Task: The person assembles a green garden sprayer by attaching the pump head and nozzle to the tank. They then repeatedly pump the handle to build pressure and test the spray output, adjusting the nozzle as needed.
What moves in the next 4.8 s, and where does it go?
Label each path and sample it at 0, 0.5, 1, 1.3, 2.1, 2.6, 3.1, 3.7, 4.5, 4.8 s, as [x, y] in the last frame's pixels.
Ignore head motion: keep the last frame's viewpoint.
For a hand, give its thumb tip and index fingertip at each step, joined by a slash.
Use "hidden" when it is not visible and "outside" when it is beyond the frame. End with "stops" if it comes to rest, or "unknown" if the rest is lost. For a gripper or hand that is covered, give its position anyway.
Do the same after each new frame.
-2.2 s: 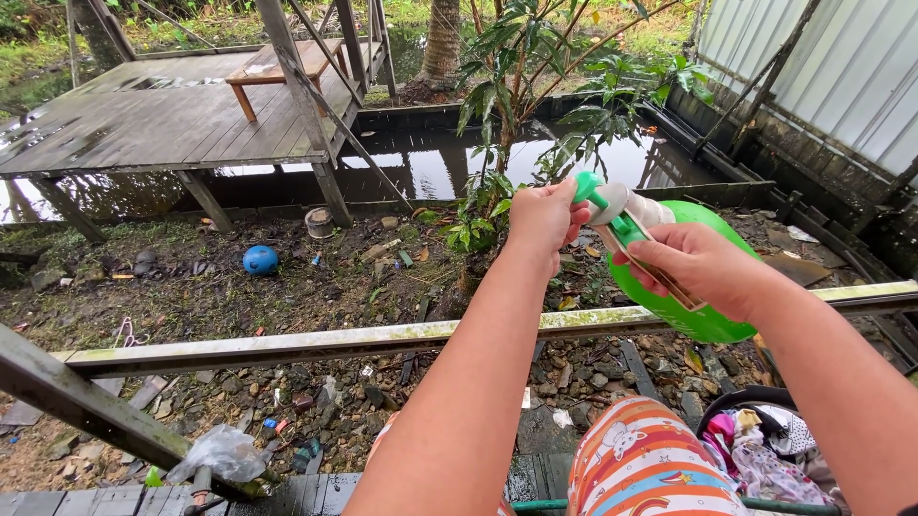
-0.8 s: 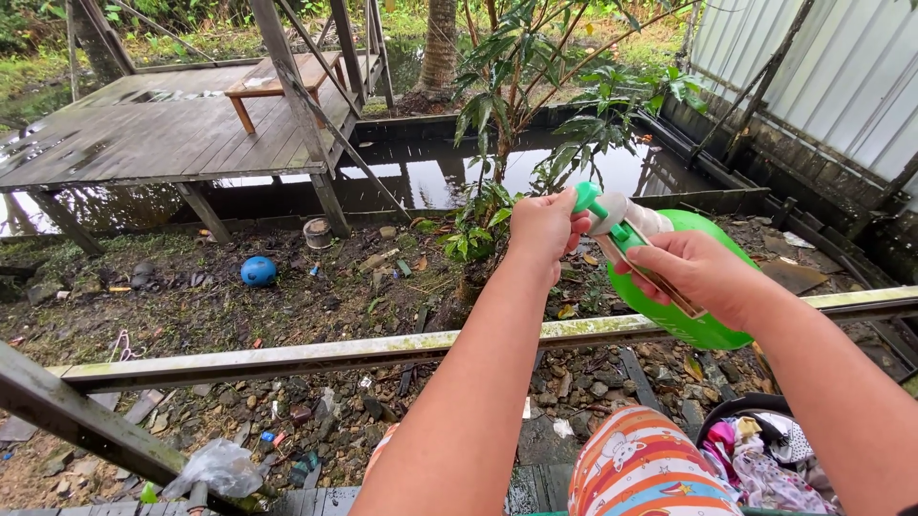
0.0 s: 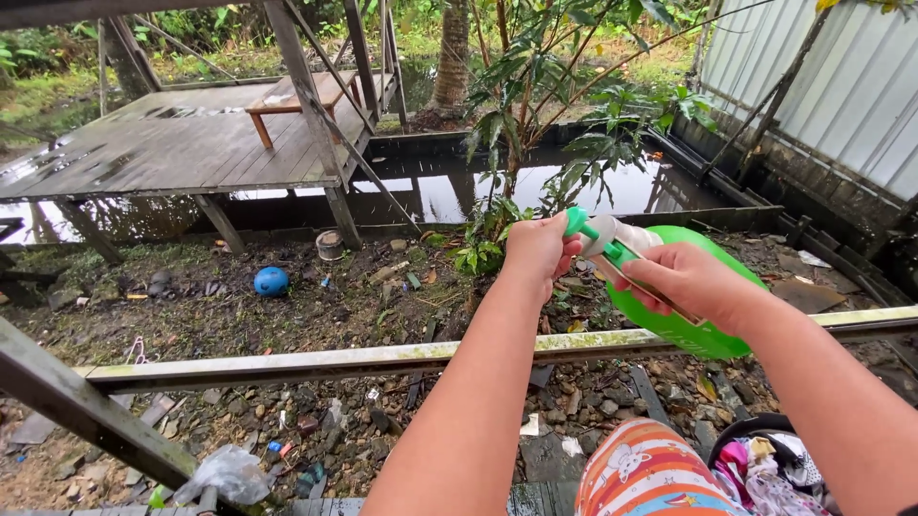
green pump garden sprayer: [660, 261] [664, 261] [669, 262] [679, 263] [665, 273] [666, 274] [658, 280] [671, 281] [687, 270] [686, 274]
left hand: [563, 214]/[575, 223] [573, 216]/[585, 226] [572, 212]/[584, 228] [585, 207]/[597, 217] [613, 254]/[588, 270] [555, 230]/[547, 244] [513, 206]/[537, 207] [641, 172]/[614, 211] [660, 259]/[620, 263] [649, 241]/[623, 239]
right hand: [622, 267]/[621, 298] [628, 267]/[626, 298] [619, 274]/[650, 310] [633, 269]/[651, 302] [616, 301]/[683, 314] [637, 302]/[678, 321] [614, 312]/[650, 315] [633, 308]/[642, 304] [653, 289]/[674, 300] [637, 275]/[683, 312]

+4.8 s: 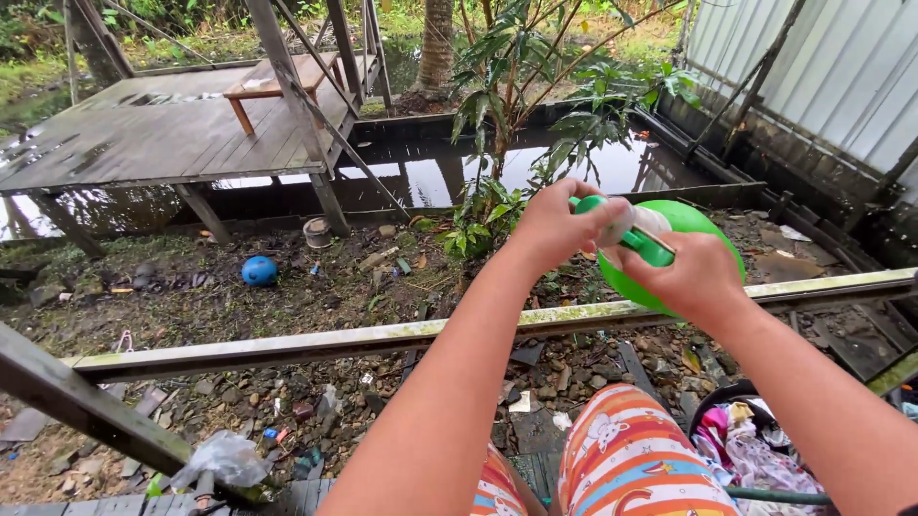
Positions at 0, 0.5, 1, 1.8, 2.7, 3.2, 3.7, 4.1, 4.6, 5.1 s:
green pump garden sprayer: [663, 238] [636, 239] [627, 247] [629, 254] [650, 231] [685, 235] [681, 237] [662, 237] [648, 238] [648, 232]
left hand: [626, 206]/[603, 205] [587, 215]/[575, 226] [569, 232]/[563, 244] [549, 259]/[552, 282] [512, 122]/[538, 161] [620, 153]/[613, 191] [605, 127]/[611, 181] [554, 111]/[543, 160] [591, 120]/[565, 154] [598, 151]/[582, 192]
right hand: [617, 241]/[660, 275] [596, 260]/[634, 280] [594, 274]/[627, 288] [594, 302]/[630, 324] [607, 249]/[627, 281] [631, 253]/[652, 281] [636, 255]/[695, 297] [623, 257]/[676, 293] [628, 277]/[628, 274] [609, 265]/[604, 265]

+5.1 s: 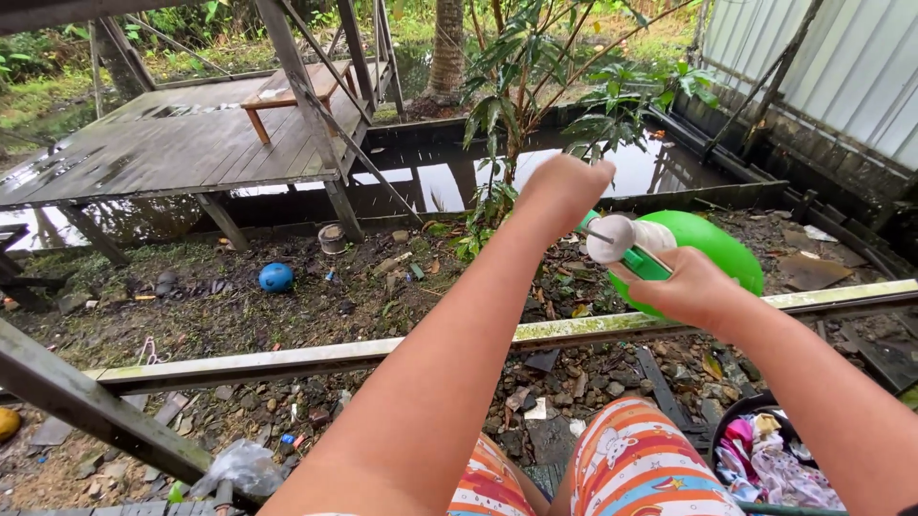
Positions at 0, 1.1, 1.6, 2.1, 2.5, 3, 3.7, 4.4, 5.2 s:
green pump garden sprayer: [666, 247] [647, 276] [637, 288] [648, 284] [646, 295] [640, 295] [631, 287] [645, 286] [623, 278]
left hand: [611, 165]/[596, 205] [558, 257]/[561, 288] [534, 272]/[548, 315] [542, 270]/[548, 315] [522, 295]/[537, 330] [513, 302]/[531, 336] [514, 295]/[525, 331] [531, 294]/[519, 325] [526, 271]/[509, 302]
right hand: [624, 280]/[620, 280] [614, 334]/[626, 337] [619, 357]/[638, 363] [611, 354]/[642, 360] [583, 369]/[627, 379] [585, 376]/[628, 387] [580, 369]/[613, 385] [581, 371]/[613, 383] [565, 349]/[598, 367]

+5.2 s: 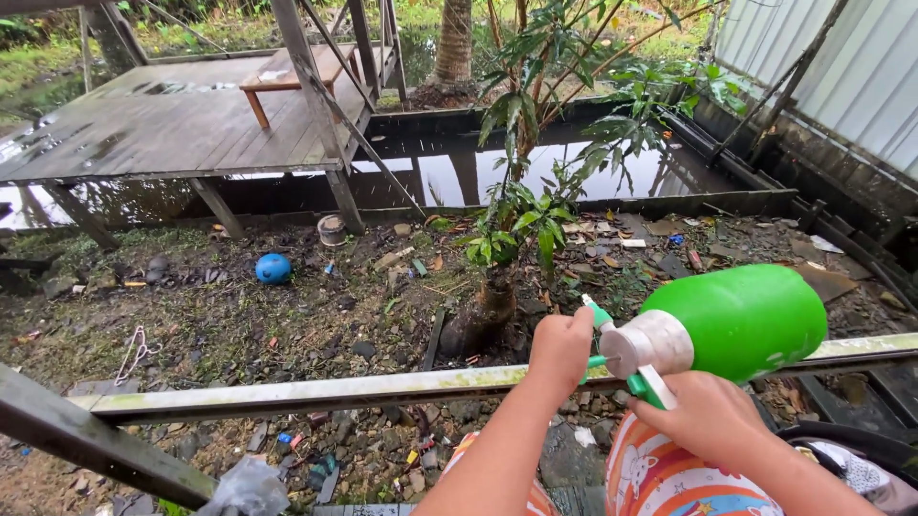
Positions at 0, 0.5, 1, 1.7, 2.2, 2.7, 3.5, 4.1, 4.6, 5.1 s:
green pump garden sprayer: [707, 328] [728, 320] [708, 315] [737, 329] [731, 325] [646, 316] [633, 307] [638, 311] [632, 308] [632, 306]
left hand: [589, 311]/[571, 347] [593, 275]/[571, 320] [548, 275]/[564, 311] [484, 244]/[487, 291] [516, 270]/[523, 319] [606, 251]/[597, 301] [619, 198]/[616, 232] [616, 223]/[612, 251] [587, 189]/[588, 220] [601, 169]/[594, 192]
right hand: [631, 401]/[669, 424] [632, 387]/[676, 410] [621, 363]/[657, 393] [627, 362]/[671, 390] [649, 365]/[696, 389] [616, 338]/[630, 358] [622, 316]/[629, 340] [613, 319]/[621, 341] [615, 319]/[622, 345] [634, 320]/[621, 323]

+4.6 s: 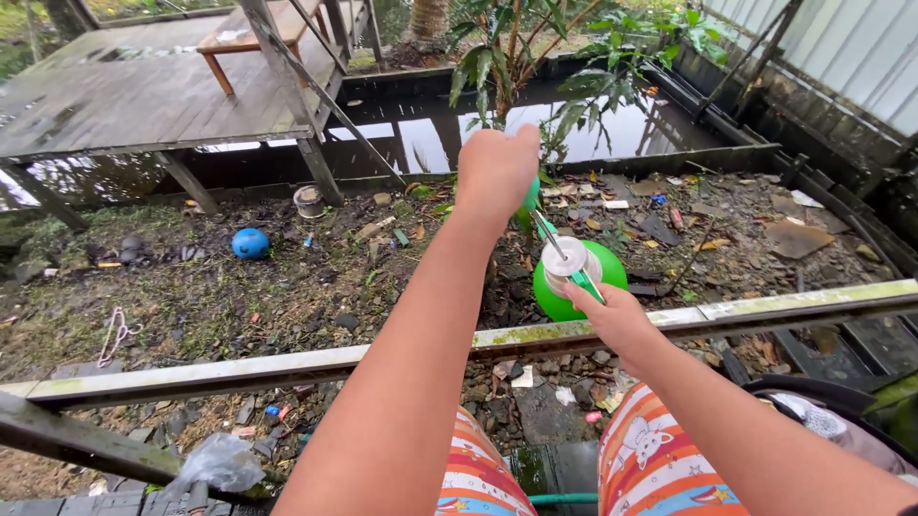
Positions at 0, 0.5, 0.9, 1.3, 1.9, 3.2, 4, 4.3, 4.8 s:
green pump garden sprayer: [577, 272] [582, 271] [585, 274] [585, 276] [595, 257] [638, 267] [659, 270] [633, 272] [653, 264]
left hand: [524, 144]/[526, 179] [544, 122]/[541, 149] [532, 126]/[532, 151] [548, 128]/[547, 153] [553, 72]/[542, 104] [575, 173]/[595, 241] [622, 217]/[621, 265] [596, 182]/[589, 224] [600, 217]/[608, 263]
right hand: [564, 285]/[573, 311] [586, 285]/[575, 288] [586, 286]/[573, 295] [559, 294]/[581, 315] [601, 272]/[623, 282] [630, 288]/[660, 312] [633, 316]/[652, 326] [640, 282]/[658, 306] [630, 312]/[647, 324]

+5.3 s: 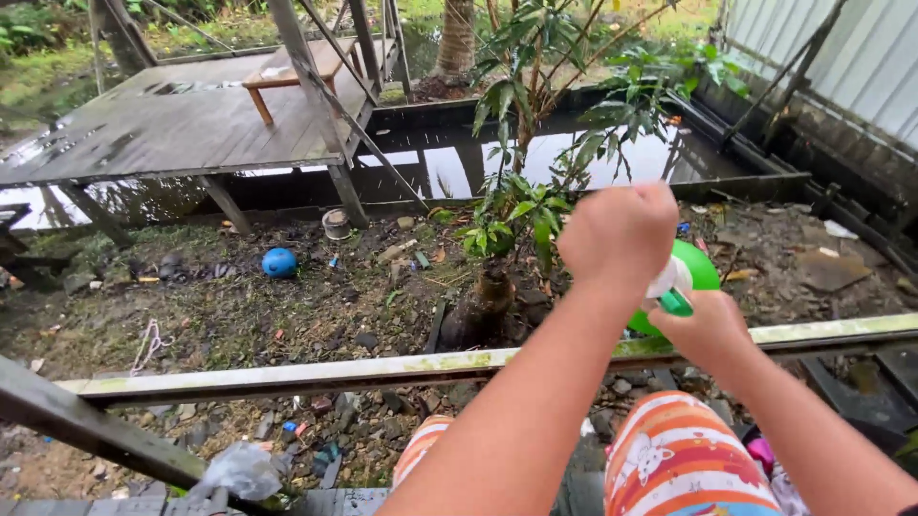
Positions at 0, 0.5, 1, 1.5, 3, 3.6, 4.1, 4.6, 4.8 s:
green pump garden sprayer: [680, 278] [677, 269] [672, 274] [674, 274] [659, 271] [639, 267] [656, 266] [658, 272] [664, 267]
left hand: [644, 196]/[639, 228] [648, 224]/[652, 265] [648, 235]/[649, 278] [654, 233]/[651, 274] [624, 190]/[621, 239] [615, 126]/[595, 189] [640, 216]/[626, 245] [620, 179]/[619, 217] [626, 214]/[624, 256]
right hand: [643, 312]/[660, 328] [648, 313]/[648, 320] [649, 314]/[654, 330] [649, 314]/[655, 333] [642, 296]/[658, 318] [632, 285]/[642, 304] [636, 289]/[643, 307] [644, 289]/[661, 315] [636, 296]/[656, 323]

